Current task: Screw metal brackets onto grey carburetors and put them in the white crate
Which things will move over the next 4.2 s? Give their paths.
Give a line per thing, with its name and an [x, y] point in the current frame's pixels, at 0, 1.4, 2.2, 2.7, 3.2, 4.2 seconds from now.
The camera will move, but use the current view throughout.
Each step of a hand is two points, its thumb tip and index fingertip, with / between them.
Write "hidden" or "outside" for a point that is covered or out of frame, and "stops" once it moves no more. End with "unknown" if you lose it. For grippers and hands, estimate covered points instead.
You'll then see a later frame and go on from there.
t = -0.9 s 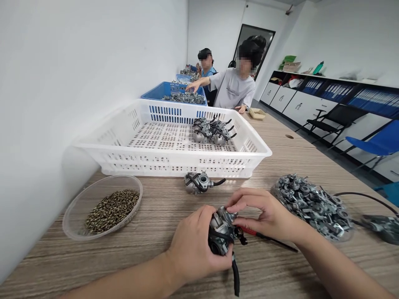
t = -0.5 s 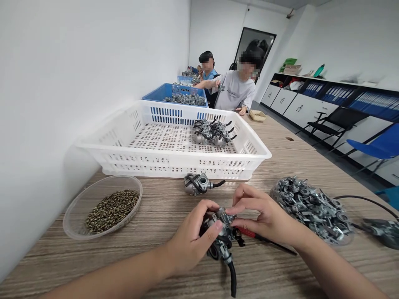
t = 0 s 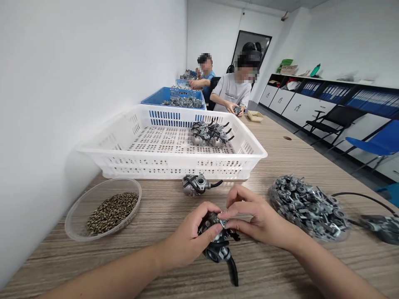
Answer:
red-handled screwdriver: hidden [325, 187] [274, 200] [266, 199] [251, 195] [268, 201]
right hand: [227, 225]/[218, 219] [366, 170]/[364, 170] [287, 194]/[297, 199] [281, 190]/[286, 194] [254, 207]/[251, 184] [272, 219]/[259, 199]

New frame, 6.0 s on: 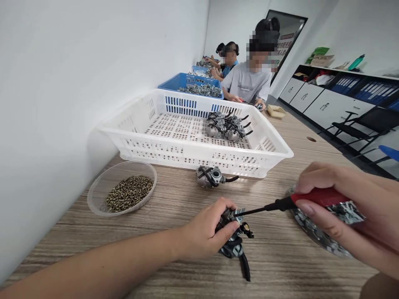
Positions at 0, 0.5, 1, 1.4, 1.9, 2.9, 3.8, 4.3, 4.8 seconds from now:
red-handled screwdriver: [296, 201] [294, 196] [299, 203] [298, 203] [297, 201] [299, 205] [298, 204] [303, 208] [305, 203]
right hand: [300, 207]/[299, 197] [298, 207]/[295, 189] [303, 216]/[294, 196] [304, 215]/[295, 197] [303, 213]/[296, 193] [301, 216]/[298, 200] [292, 222]/[285, 186] [293, 224]/[292, 199] [288, 196]/[288, 181]

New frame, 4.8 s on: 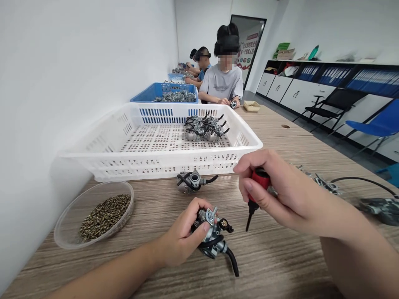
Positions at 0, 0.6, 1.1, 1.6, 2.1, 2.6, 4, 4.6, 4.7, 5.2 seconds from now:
red-handled screwdriver: [256, 193] [254, 191] [251, 190] [249, 190] [249, 191] [250, 193] [248, 192] [250, 192] [251, 198] [257, 206]
left hand: [209, 222]/[213, 215] [211, 222]/[213, 215] [212, 223]/[213, 216] [212, 224]/[213, 216] [211, 223]/[212, 215] [211, 223]/[212, 217] [208, 222]/[215, 202] [208, 223]/[220, 209] [209, 223]/[221, 209] [210, 224]/[216, 207]
right hand: [245, 189]/[239, 176] [253, 177]/[263, 185] [250, 177]/[258, 168] [249, 178]/[256, 168] [246, 182]/[251, 169] [247, 185]/[248, 175] [245, 207]/[233, 185] [247, 209]/[241, 194] [245, 213]/[242, 199] [259, 221]/[250, 210]

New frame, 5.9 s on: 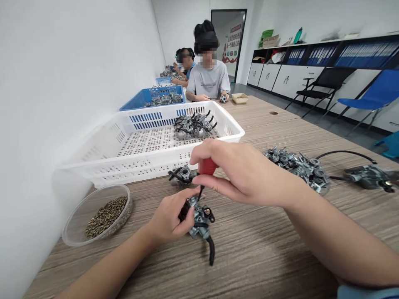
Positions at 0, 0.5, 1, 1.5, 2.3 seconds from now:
red-handled screwdriver: [205, 173] [190, 163] [187, 164] [190, 169] [198, 174]
left hand: [190, 206]/[200, 193] [194, 212]/[205, 198] [195, 216]/[203, 210] [195, 219]/[203, 203] [197, 217]/[205, 199]
right hand: [195, 180]/[193, 166] [184, 173]/[169, 156] [184, 175]/[161, 167] [190, 178]/[177, 175] [181, 186]/[193, 175]

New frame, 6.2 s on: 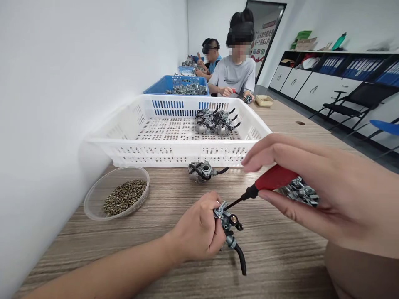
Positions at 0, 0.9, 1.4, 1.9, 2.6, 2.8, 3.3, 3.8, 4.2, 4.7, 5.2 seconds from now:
red-handled screwdriver: hidden [260, 191] [266, 195] [265, 190] [259, 192] [254, 184] [252, 177] [250, 180] [248, 185] [258, 188] [257, 192]
left hand: [218, 223]/[226, 207] [220, 224]/[224, 207] [219, 221]/[225, 207] [219, 217]/[233, 200] [218, 218]/[226, 202] [218, 217]/[227, 202] [218, 217]/[229, 203] [218, 216]/[230, 200] [218, 219]/[230, 201] [219, 218]/[228, 193] [217, 222]/[227, 199]

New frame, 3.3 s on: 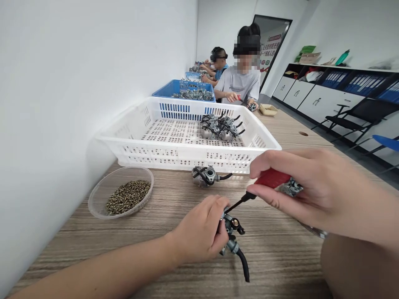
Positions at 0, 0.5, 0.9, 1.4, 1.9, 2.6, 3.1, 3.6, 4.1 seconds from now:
red-handled screwdriver: [261, 185] [259, 188] [257, 193] [266, 196] [266, 200] [259, 201] [267, 203] [265, 200] [262, 197]
left hand: [220, 223]/[233, 209] [221, 222]/[233, 206] [220, 225]/[233, 207] [221, 224]/[232, 200] [219, 228]/[230, 205] [219, 229]/[229, 205] [219, 228]/[230, 206] [219, 225]/[227, 207] [222, 222]/[230, 210]
right hand: [255, 194]/[254, 184] [251, 190]/[254, 181] [254, 197]/[254, 195] [261, 200]/[252, 186] [258, 212]/[264, 205] [254, 213]/[250, 198] [262, 217]/[250, 199] unknown

